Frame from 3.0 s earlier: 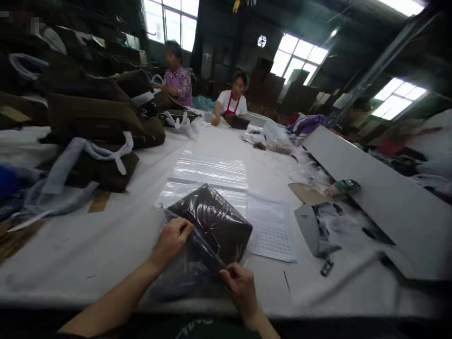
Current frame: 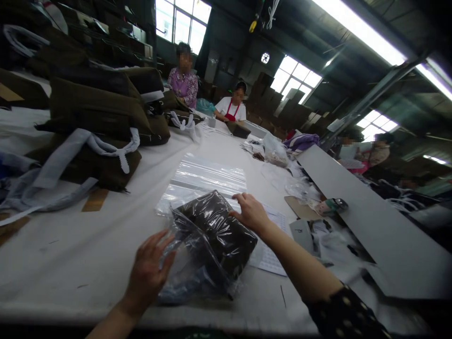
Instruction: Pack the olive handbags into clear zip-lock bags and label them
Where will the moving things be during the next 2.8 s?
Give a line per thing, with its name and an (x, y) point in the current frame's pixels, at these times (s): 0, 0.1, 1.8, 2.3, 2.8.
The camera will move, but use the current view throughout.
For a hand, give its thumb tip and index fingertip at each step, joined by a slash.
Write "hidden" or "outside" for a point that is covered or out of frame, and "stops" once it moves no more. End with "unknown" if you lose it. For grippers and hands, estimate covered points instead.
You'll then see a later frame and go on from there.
olive handbag with wrapped handles and tag: (97, 111) (97, 111) (97, 111) (101, 108) (195, 209)
left hand: (172, 253)/(172, 237) (155, 258)/(145, 248) (141, 180)/(145, 181) (115, 114)/(121, 113) (193, 114)/(197, 114)
right hand: (231, 215)/(233, 200) (216, 273)/(210, 258) unknown

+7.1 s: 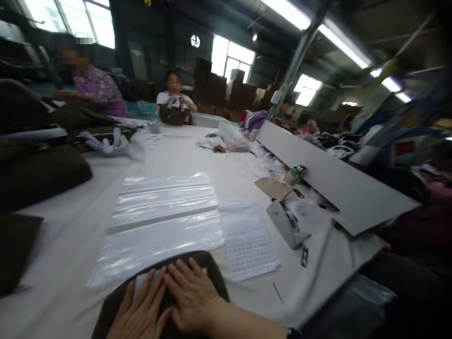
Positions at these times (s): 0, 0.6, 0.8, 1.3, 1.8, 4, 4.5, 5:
olive handbag with wrapped handles and tag: (161, 301) (156, 324) (156, 324) (156, 324) (156, 324) (162, 315) outside outside
clear zip-lock bag: (162, 231) (160, 236) (165, 231) (165, 233) (162, 236) (160, 293) (155, 294) (144, 296)
left hand: (168, 307)/(173, 277) (112, 259)/(112, 256) (145, 242)/(144, 241) (149, 239)/(146, 240) (142, 237)/(131, 241) unknown
right hand: (166, 312)/(163, 273) (212, 230)/(209, 221) (192, 235)/(190, 226) (193, 228)/(194, 232) (187, 246)/(191, 231) (240, 302)/(224, 291) unknown

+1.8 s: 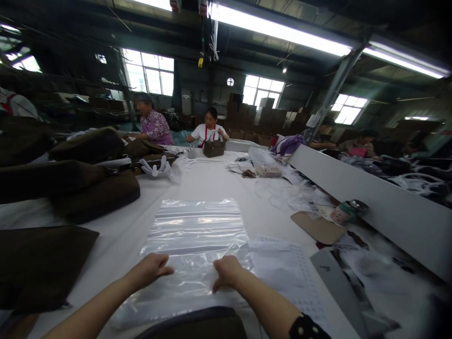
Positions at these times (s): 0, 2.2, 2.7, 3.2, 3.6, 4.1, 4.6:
olive handbag with wrapped handles and tag: (194, 326) outside outside outside outside outside outside
clear zip-lock bag: (189, 278) outside outside outside outside outside outside
right hand: (213, 292)/(218, 271) outside unknown

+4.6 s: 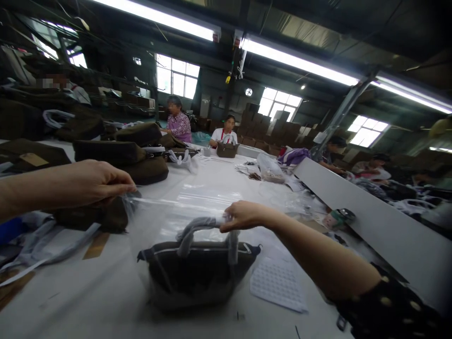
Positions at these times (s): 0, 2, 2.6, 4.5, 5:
olive handbag with wrapped handles and tag: (196, 271) (201, 247) stops
clear zip-lock bag: (196, 247) (182, 271) stops
white sheet of sticker labels: (279, 273) (279, 273) (275, 262) (267, 274) (270, 277)
left hand: (134, 193)/(127, 192) (207, 275)/(209, 267) (272, 256)/(267, 256) unknown
right hand: (225, 232)/(235, 226) (290, 293)/(285, 288) (298, 284)/(296, 277) (283, 270)/(282, 266) (284, 271)/(285, 264)

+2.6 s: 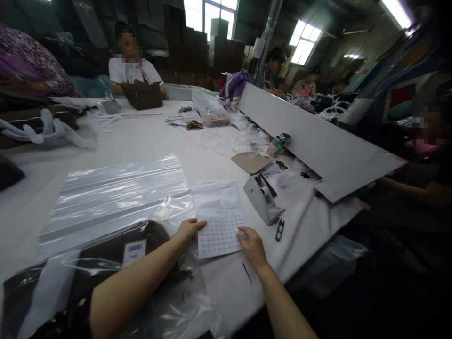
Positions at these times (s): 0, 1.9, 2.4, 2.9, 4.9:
white sheet of sticker labels: (219, 219) (208, 241) (209, 245) (213, 244) hidden
right hand: (239, 234)/(237, 227) (221, 231)/(221, 227) (222, 232)/(222, 224) (233, 224)/(235, 220) unknown

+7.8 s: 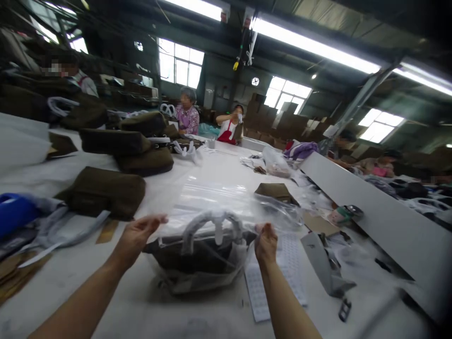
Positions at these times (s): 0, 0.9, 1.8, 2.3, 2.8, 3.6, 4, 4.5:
olive handbag with wrapped handles and tag: (200, 260) (203, 220) (202, 247) (202, 247) (211, 248) hidden hidden hidden
clear zip-lock bag: (201, 245) (210, 199) (192, 259) (192, 259) (212, 274) hidden hidden hidden
piece of clear tape: hidden hidden hidden hidden hidden (349, 272) (345, 271) (348, 284)
left hand: (155, 222)/(160, 214) (151, 144)/(153, 149) (148, 305)/(152, 307) (136, 325)/(136, 328) (187, 248)/(184, 250) unknown
right hand: (268, 218)/(263, 227) (284, 178)/(280, 182) unknown

